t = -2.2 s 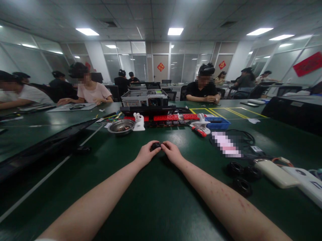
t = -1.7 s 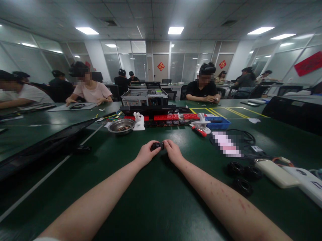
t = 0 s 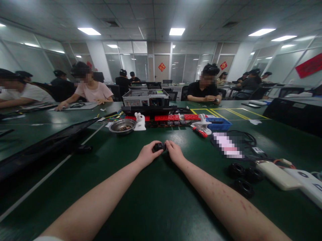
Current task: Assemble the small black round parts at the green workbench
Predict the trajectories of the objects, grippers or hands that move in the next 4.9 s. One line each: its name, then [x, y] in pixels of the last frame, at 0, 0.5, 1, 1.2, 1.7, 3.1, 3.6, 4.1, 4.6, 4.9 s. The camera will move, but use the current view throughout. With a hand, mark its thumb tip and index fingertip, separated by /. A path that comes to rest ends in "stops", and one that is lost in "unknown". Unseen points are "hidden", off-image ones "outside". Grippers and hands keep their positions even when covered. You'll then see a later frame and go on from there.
right hand: [166, 141]/[164, 146] [162, 146]/[160, 143] [164, 143]/[163, 150] [163, 144]/[162, 147] [167, 142]/[164, 144] [163, 146]/[161, 143] stops

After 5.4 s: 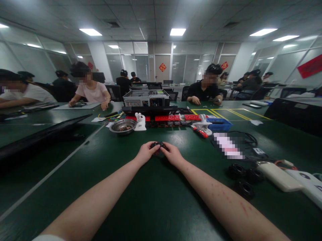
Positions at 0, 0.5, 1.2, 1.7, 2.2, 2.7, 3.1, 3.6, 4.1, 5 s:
right hand: [161, 148]/[159, 145] [164, 143]/[164, 152] [165, 143]/[163, 150] [164, 145]/[161, 143] [163, 145]/[162, 147] [165, 142]/[165, 149] [163, 145]/[162, 146] [166, 142]/[166, 151] [164, 145]/[162, 148] [164, 145]/[161, 145]

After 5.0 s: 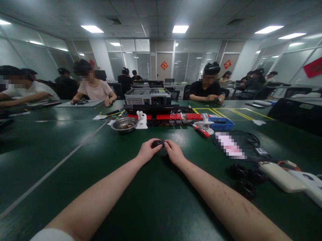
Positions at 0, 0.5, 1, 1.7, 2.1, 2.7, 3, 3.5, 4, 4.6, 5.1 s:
right hand: [165, 143]/[163, 143] [165, 143]/[164, 147] [167, 141]/[165, 149] [166, 141]/[166, 149] [164, 145]/[163, 144] [166, 142]/[166, 149] [164, 145]/[162, 142] [165, 142]/[165, 149] [166, 142]/[164, 143] [164, 145]/[163, 142] [165, 143]/[164, 149]

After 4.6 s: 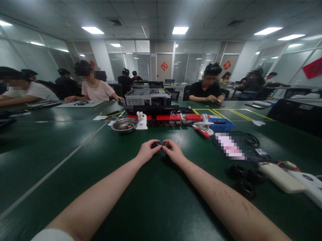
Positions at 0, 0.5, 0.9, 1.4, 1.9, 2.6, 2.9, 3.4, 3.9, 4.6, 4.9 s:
right hand: [164, 146]/[163, 143] [165, 144]/[164, 150] [163, 146]/[162, 143] [162, 146]/[162, 146] [166, 143]/[165, 149] [166, 143]/[164, 143] [164, 144]/[164, 150] [166, 143]/[163, 145] [163, 147]/[162, 143] [164, 146]/[162, 143] [165, 144]/[163, 140]

